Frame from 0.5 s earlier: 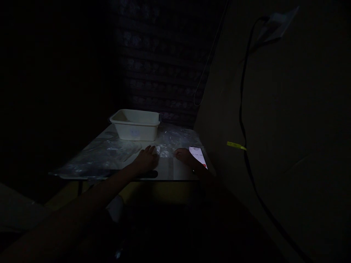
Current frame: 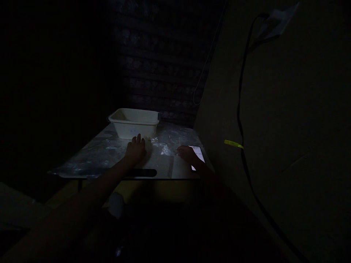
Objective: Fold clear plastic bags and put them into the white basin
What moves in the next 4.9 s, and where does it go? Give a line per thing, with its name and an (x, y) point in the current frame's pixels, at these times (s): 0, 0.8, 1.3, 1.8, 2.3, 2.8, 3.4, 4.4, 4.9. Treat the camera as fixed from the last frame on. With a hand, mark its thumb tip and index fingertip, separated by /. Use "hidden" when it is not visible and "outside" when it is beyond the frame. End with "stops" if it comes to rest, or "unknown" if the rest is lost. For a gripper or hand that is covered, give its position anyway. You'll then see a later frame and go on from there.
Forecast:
clear plastic bag: (163, 155) (162, 157) (165, 157) (163, 156) (161, 159) (158, 164) (156, 164) (155, 167) (155, 168)
left hand: (144, 149)/(143, 141) (161, 173)/(162, 163) (161, 177)/(164, 166) (162, 168)/(163, 164) (165, 183)/(167, 171) (165, 175)/(166, 162) (165, 177)/(165, 161) (144, 151)/(144, 147) (140, 163)/(145, 158)
right hand: (180, 154)/(176, 153) (172, 151)/(168, 151) (179, 152)/(176, 152) (171, 149)/(169, 144) (171, 154)/(170, 153) unknown

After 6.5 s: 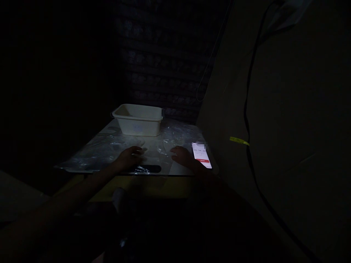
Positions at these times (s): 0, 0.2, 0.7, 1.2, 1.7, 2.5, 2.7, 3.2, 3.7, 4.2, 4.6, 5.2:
clear plastic bag: (156, 157) (154, 157) (151, 157) (147, 154) (150, 156) (148, 152) (149, 153) (153, 153) (161, 149) (157, 152) (156, 150) (152, 151)
left hand: (142, 158)/(142, 151) (140, 158)/(144, 148) (135, 155)/(145, 145) (138, 153)/(147, 144) (140, 155)/(137, 154) (139, 147)/(143, 147) (145, 147)/(148, 142) (151, 147)/(151, 145) (152, 154)/(150, 156) (146, 144)/(144, 146) (143, 143)/(142, 143) (138, 145)/(137, 142)
right hand: (173, 156)/(170, 152) (172, 153)/(170, 154) (167, 148)/(164, 140) (154, 150)/(148, 146) (164, 142)/(162, 143) (158, 146)/(153, 135) (155, 144)/(152, 143) (159, 145)/(155, 144) (171, 139)/(167, 138) (168, 142)/(167, 144) (168, 152)/(169, 153) (163, 153)/(167, 157)

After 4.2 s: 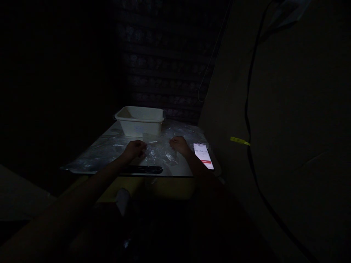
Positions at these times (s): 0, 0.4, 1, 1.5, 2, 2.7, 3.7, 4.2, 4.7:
clear plastic bag: (159, 153) (157, 151) (154, 152) (158, 153) (159, 152) (159, 154) (161, 155) (162, 158) (162, 159)
left hand: (148, 145)/(146, 148) (145, 144)/(144, 145) (140, 146)/(139, 143) (144, 147)/(145, 143) (148, 142)/(148, 145) (149, 143)/(149, 144) (151, 152)/(153, 147) (146, 149)/(147, 151) unknown
right hand: (170, 143)/(169, 145) (169, 153)/(170, 154) (165, 154)/(169, 158) (172, 157)/(172, 154) (171, 155)/(169, 145) (171, 149)/(172, 149) (174, 150)/(174, 149) (182, 151)/(179, 153) (175, 153)/(173, 154)

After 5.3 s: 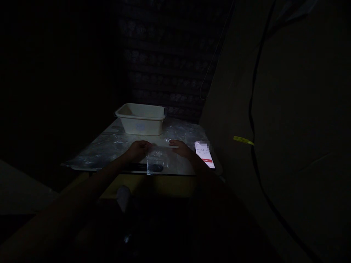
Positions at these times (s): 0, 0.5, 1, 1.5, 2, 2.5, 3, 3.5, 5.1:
clear plastic bag: (160, 156) (161, 156) (160, 153) (161, 154) (160, 157) (159, 155) (159, 154) (163, 148) (167, 155)
left hand: (150, 149)/(151, 149) (150, 147)/(151, 148) (152, 143)/(153, 147) (154, 143)/(151, 146) (155, 140)/(152, 144) (153, 140)/(148, 145) (157, 139)/(157, 146) (153, 143)/(156, 144) (158, 161)/(161, 157)
right hand: (172, 150)/(168, 143) (174, 149)/(173, 150) (175, 147)/(174, 149) (173, 146)/(174, 149) (168, 146)/(172, 151) (172, 145)/(175, 149) (165, 147)/(169, 150) (172, 140)/(173, 143) unknown

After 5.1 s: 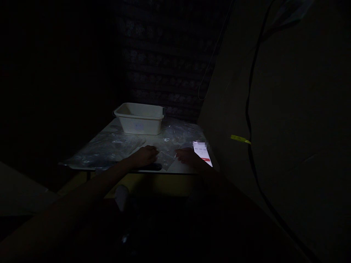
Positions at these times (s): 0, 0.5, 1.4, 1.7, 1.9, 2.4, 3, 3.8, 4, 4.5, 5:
left hand: (157, 160)/(160, 157) (152, 141)/(153, 141) (158, 146)/(155, 148) (158, 149)/(155, 149) (158, 149)/(156, 148) (155, 150)/(156, 149) (158, 163)/(160, 149) (153, 157)/(158, 152) (152, 156)/(158, 153) (161, 161)/(162, 146) (171, 175)/(168, 153)

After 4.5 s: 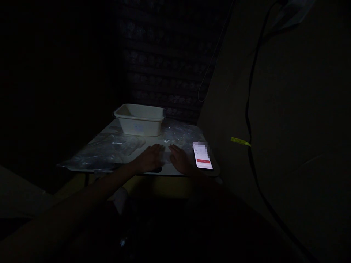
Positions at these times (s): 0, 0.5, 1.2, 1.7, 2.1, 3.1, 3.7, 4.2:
clear plastic bag: (166, 157) (166, 160) (166, 160) (162, 158) (163, 152) (163, 147) (164, 155) (162, 159)
left hand: (161, 163)/(162, 147) (171, 177)/(168, 154) (164, 176)/(161, 156) (152, 157)/(150, 160) (156, 150)/(158, 149) (160, 147)/(157, 148) (155, 152)/(158, 153) (166, 175)/(167, 153)
right hand: (171, 155)/(168, 149) (164, 165)/(166, 154) (165, 165)/(167, 154) (172, 153)/(170, 152) (171, 148)/(169, 149) (166, 147)/(169, 148) (170, 151)/(167, 147) (159, 159)/(159, 151)

